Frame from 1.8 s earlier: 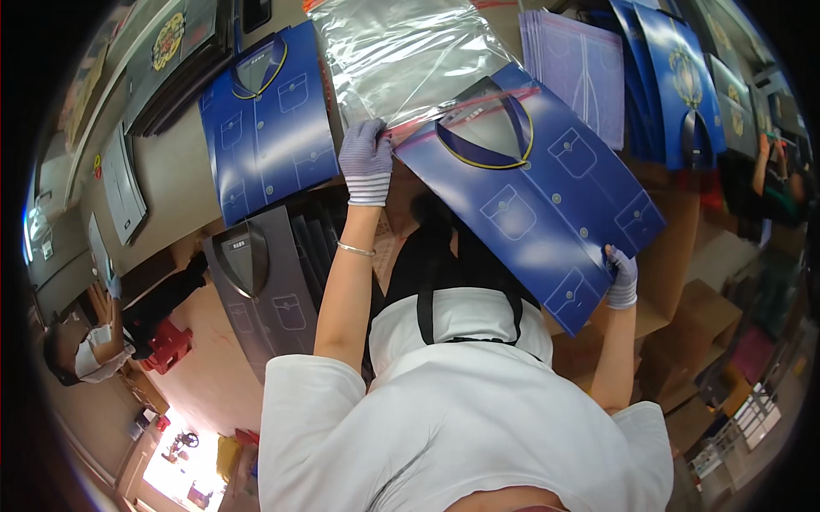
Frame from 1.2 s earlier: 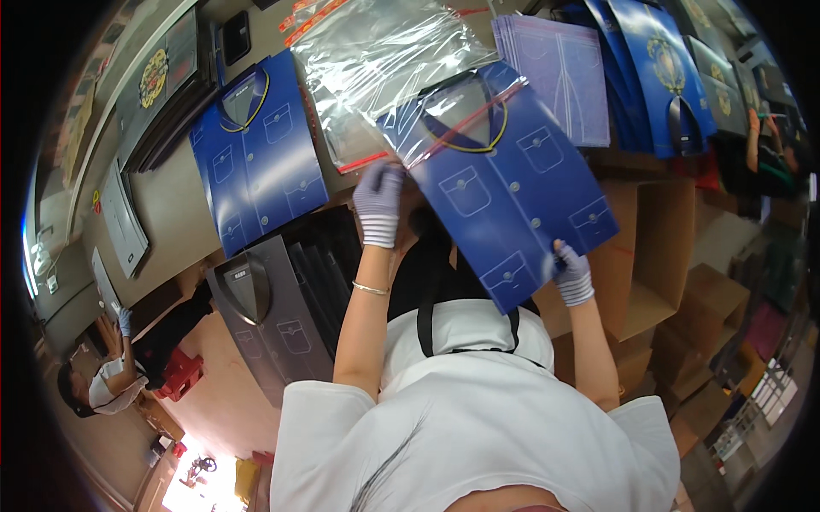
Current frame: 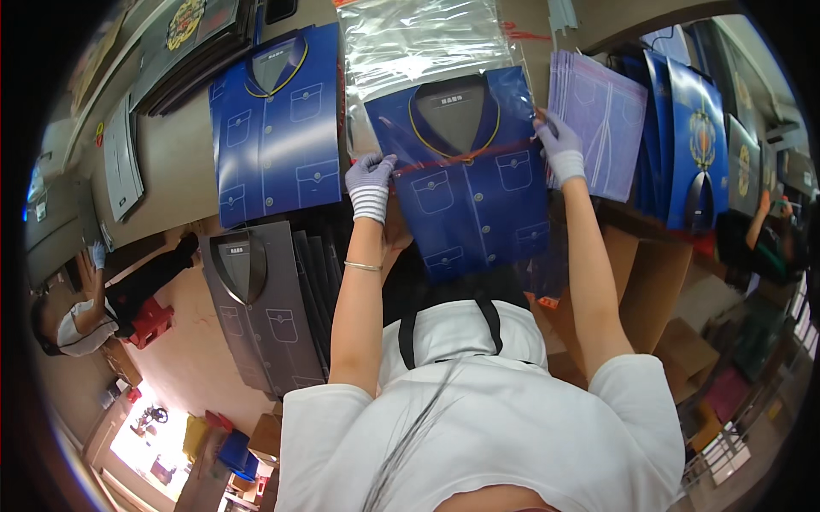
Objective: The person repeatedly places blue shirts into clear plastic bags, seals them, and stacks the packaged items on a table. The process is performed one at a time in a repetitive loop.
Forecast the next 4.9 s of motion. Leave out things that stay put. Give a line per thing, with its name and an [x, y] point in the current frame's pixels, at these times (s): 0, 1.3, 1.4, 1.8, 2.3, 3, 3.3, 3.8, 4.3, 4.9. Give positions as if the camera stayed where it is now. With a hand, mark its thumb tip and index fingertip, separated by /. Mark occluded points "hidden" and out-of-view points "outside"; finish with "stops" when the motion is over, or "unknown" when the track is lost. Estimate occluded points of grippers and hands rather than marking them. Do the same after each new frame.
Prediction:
blue paper shirt: [469, 177] [632, 142] [626, 142] [469, 114] [448, 100] [466, 134] [459, 130] [451, 130] [437, 121] [439, 110]
clear plastic bag with red trim: [442, 83] [570, 55] [582, 63] [464, 108] [458, 100] [474, 144] [458, 135] [448, 134] [438, 120] [439, 111]
purple paper trousers: [606, 125] [606, 125] [606, 125] [606, 125] [622, 208] [478, 113] [454, 103] [456, 111] [437, 118] [439, 109]
left hand: [393, 158]/[388, 159] [401, 69]/[389, 71] [386, 45]/[367, 47] [400, 44]/[402, 36] [461, 162]/[462, 155] [490, 170]/[486, 160] [393, 207]/[402, 210] [399, 204]/[405, 203] [385, 193]/[410, 194] [367, 168]/[388, 157]
right hand: [536, 126]/[538, 120] [674, 253]/[680, 245] [643, 245]/[651, 241] [538, 211]/[526, 221] [612, 270]/[603, 271] [497, 190]/[486, 181] [467, 224]/[470, 214] [428, 224]/[431, 213] [531, 272]/[527, 260] [520, 69]/[524, 71]

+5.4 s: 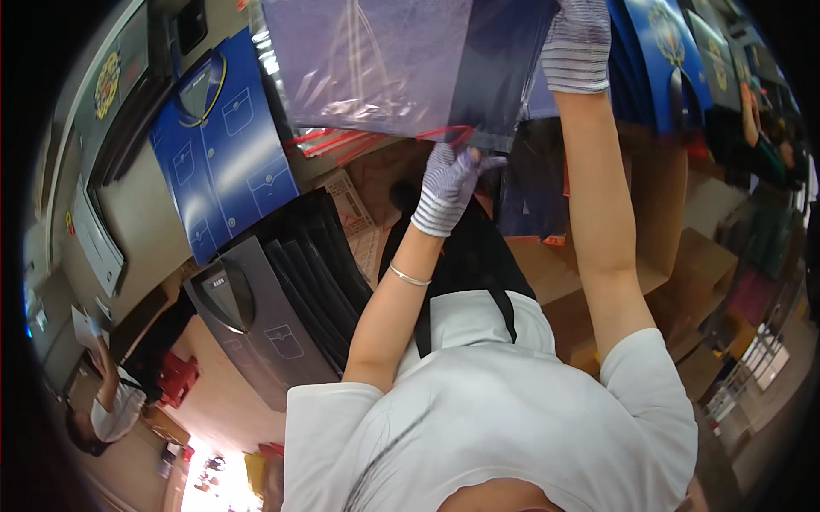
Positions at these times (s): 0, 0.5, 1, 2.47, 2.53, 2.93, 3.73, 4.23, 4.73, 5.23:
blue paper shirt: [423, 58] [635, 128] [671, 211] [531, 184] [528, 194] [528, 194] [528, 194] [528, 194] [528, 194] hidden
clear plastic bag with red trim: [416, 58] [638, 132] [675, 206] [534, 179] [533, 193] [533, 193] [533, 193] [533, 193] [533, 193] hidden
purple paper trousers: [365, 58] [579, 93] [666, 240] [548, 168] [548, 168] [548, 168] [548, 168] [548, 168] hidden hidden
blue paper shirt: [220, 151] [220, 151] [220, 151] [220, 151] [220, 151] [206, 145] [605, 107] [597, 120] [575, 143] [550, 135]
clear plastic bag with red trim: [367, 55] [367, 55] [367, 55] [367, 55] [367, 55] [367, 55] [366, 52] [380, 41] [363, 50] [381, 45]
left hand: [472, 148]/[486, 129] [485, 171]/[493, 171] [427, 221]/[429, 213] [498, 175]/[487, 162] [455, 172]/[449, 153] [230, 166]/[220, 158] [413, 77]/[407, 76] [394, 103]/[392, 98] [385, 91]/[385, 92] [335, 38]/[321, 32]
right hand: outside [729, 107]/[728, 95] [727, 249]/[727, 233] [571, 173]/[584, 172] [575, 172]/[588, 170] [439, 204]/[431, 172] [603, 212]/[612, 199] [611, 221]/[622, 209] [593, 250]/[597, 235] [577, 241]/[584, 225]

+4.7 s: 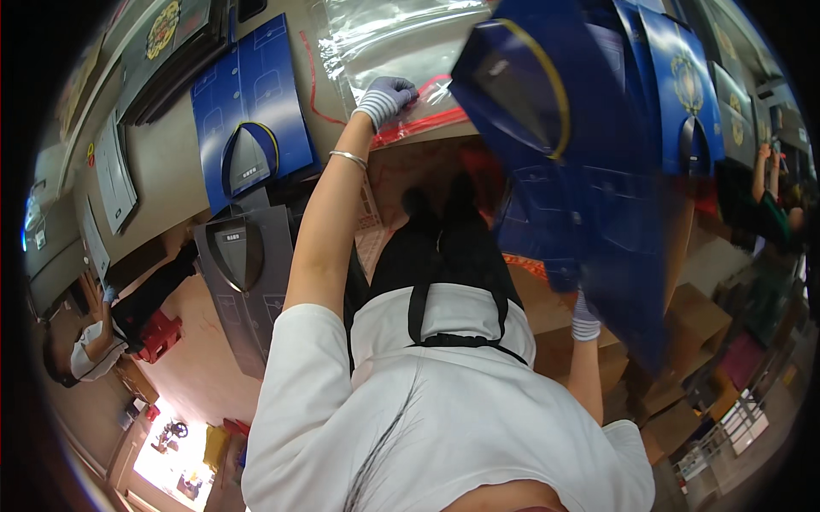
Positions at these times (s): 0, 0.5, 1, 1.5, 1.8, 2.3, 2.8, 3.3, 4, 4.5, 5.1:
blue paper shirt: [583, 173] [560, 161] [508, 192] [521, 185] [529, 176] [504, 201] [499, 200] [547, 174] [495, 211] [524, 168] [521, 168]
clear plastic bag with red trim: [404, 54] [420, 51] [415, 46] [406, 46] [402, 53] [408, 45] [408, 44] [409, 51] [414, 48] [402, 47] [402, 49]
left hand: [416, 95]/[416, 97] [382, 37]/[371, 30] [415, 98]/[415, 91] [391, 113]/[385, 108] [374, 117]/[369, 116] [381, 111]/[378, 105] [386, 112]/[384, 104] [372, 124]/[368, 120] [378, 98]/[372, 95] [370, 124]/[368, 117] [373, 117]/[369, 115]
right hand: [585, 278]/[591, 264] [571, 264]/[580, 251] [565, 270]/[567, 256] [564, 268]/[567, 254] [574, 270]/[579, 253] [571, 277]/[568, 269] [555, 279]/[556, 268] [562, 265]/[567, 248] [562, 284]/[559, 266] [558, 261]/[564, 242] [558, 255]/[560, 239]

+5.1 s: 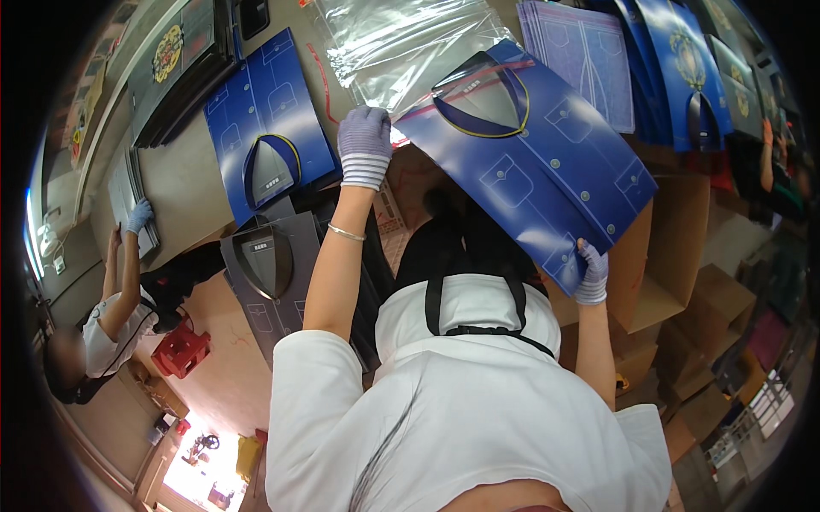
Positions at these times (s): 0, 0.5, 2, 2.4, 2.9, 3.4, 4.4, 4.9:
blue paper shirt: [538, 157] [532, 155] [461, 132] [446, 101] [451, 44] [429, 60] [426, 61] [451, 87]
clear plastic bag with red trim: [410, 51] [420, 55] [430, 83] [431, 92] [448, 45] [433, 59] [425, 64] [449, 87]
purple paper trousers: [586, 64] [586, 64] [586, 64] [586, 64] [586, 64] [591, 103] [506, 164] [438, 78]
left hand: [389, 120]/[385, 118] [409, 139]/[408, 131] [400, 178]/[402, 174] [425, 202]/[434, 197] [432, 166]/[444, 163] [447, 112]/[446, 106] [451, 112]/[449, 108] [481, 125]/[478, 118]
right hand: [582, 241]/[582, 224] [562, 242]/[564, 233] [536, 129]/[539, 129] [550, 138]/[547, 147] [471, 130]/[460, 119] [595, 147]/[584, 158] [553, 220]/[549, 211] [476, 130]/[466, 127]

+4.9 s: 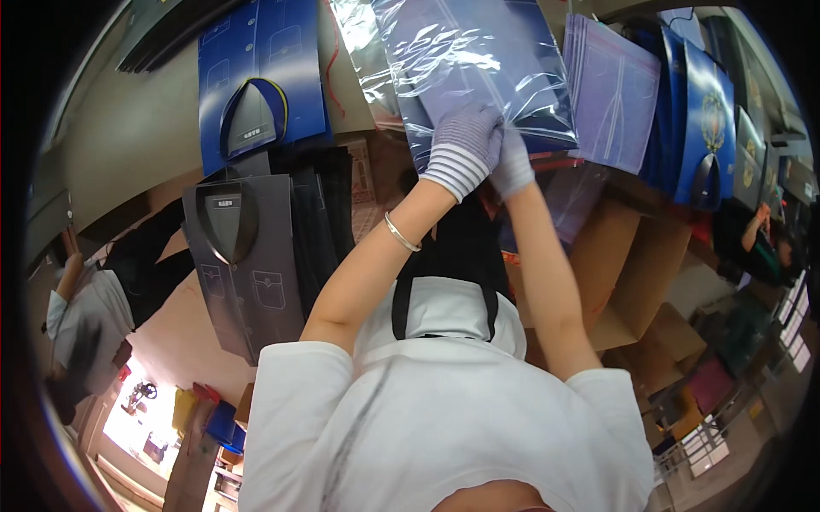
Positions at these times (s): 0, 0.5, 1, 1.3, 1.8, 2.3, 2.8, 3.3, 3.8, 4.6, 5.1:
blue paper shirt: [477, 77] [461, 81] [439, 84] [445, 83] [437, 62] [563, 107] [550, 205] [555, 211] [539, 209] stops
clear plastic bag with red trim: [477, 77] [462, 85] [439, 88] [445, 83] [437, 62] [563, 107] [549, 209] [555, 212] [538, 213] stops
purple paper trousers: [468, 64] [453, 53] [434, 64] [439, 61] [430, 42] [524, 87] [565, 193] hidden hidden hidden hidden
blue paper shirt: [260, 70] [260, 70] [260, 70] [260, 70] [260, 70] [260, 70] [260, 70] [260, 70] [260, 70] [280, 14] [552, 81]
clear plastic bag with red trim: hidden hidden hidden hidden hidden [393, 55] [441, 62] [443, 64] [426, 36] [451, 18] [451, 18]
thin red adhesive backing strip: hidden [477, 155] [531, 155] [567, 235] [536, 109] [680, 91] [568, 262] [533, 224] [533, 171] [496, 41] [634, 147]
left hand: [496, 126]/[494, 117] [392, 163]/[406, 165] [377, 155]/[384, 156] [393, 154]/[409, 161] [340, 114]/[362, 100] [352, 106]/[363, 94] [374, 96]/[375, 82] [367, 2]/outside outside [299, 47]/[293, 26] [477, 135]/[494, 116]
right hand: [486, 127]/[477, 122] [436, 173]/[438, 162] [569, 178]/[573, 168] [575, 239]/[573, 232] [543, 107]/[536, 108] [659, 94]/[664, 70] [559, 253]/[569, 238] [516, 225]/[522, 203] [509, 162]/[502, 133] [509, 46]/[488, 46] [637, 156]/[632, 155]

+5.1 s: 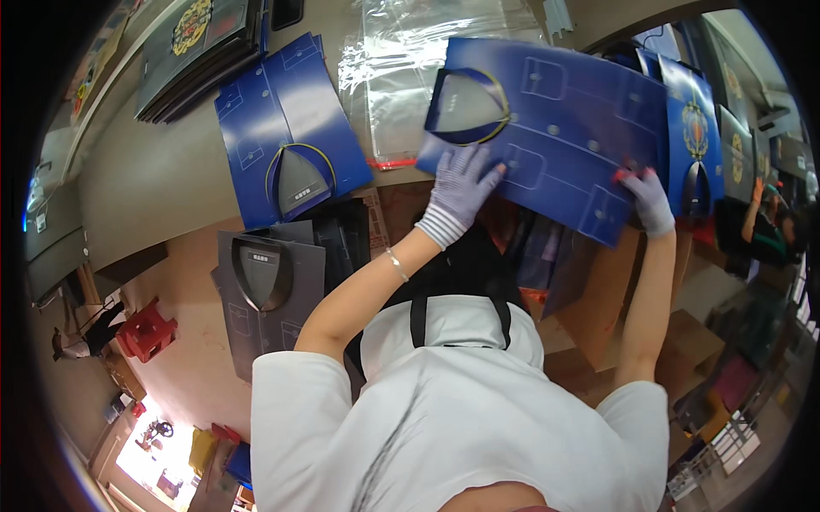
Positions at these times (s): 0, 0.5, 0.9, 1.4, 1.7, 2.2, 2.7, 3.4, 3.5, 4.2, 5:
blue paper shirt: [545, 128] [667, 189] [549, 188] [584, 234] [498, 237] [511, 224] [523, 211] [529, 219] [528, 220] [527, 221] [528, 212]
clear plastic bag with red trim: [416, 58] [453, 73] [429, 71] [442, 63] [438, 84] [437, 85] [432, 95] [441, 106] [442, 106] [442, 105] [448, 108]
thin red adhesive backing strip: [624, 175] [671, 294] [577, 299] [643, 313] [588, 279] [585, 292] [582, 291] [582, 302] [582, 303] [574, 308] [569, 300]
left hand: [483, 185]/[498, 166] [474, 112]/[473, 108] [451, 99]/[448, 103] [413, 97]/[408, 94] [417, 119]/[413, 114] [415, 139]/[412, 130] [390, 148]/[383, 141] [401, 156]/[389, 160] [399, 159]/[388, 163] [402, 163]/[391, 162] [420, 171]/[420, 163]
right hand: [627, 183]/[623, 183] [672, 292]/[683, 280] [581, 282]/[584, 267] [646, 307]/[632, 292] [576, 271]/[572, 266] [571, 276]/[568, 272] [572, 273]/[571, 268] [572, 282]/[574, 272] [572, 284]/[574, 274] [567, 287]/[568, 281] [563, 278]/[562, 271]

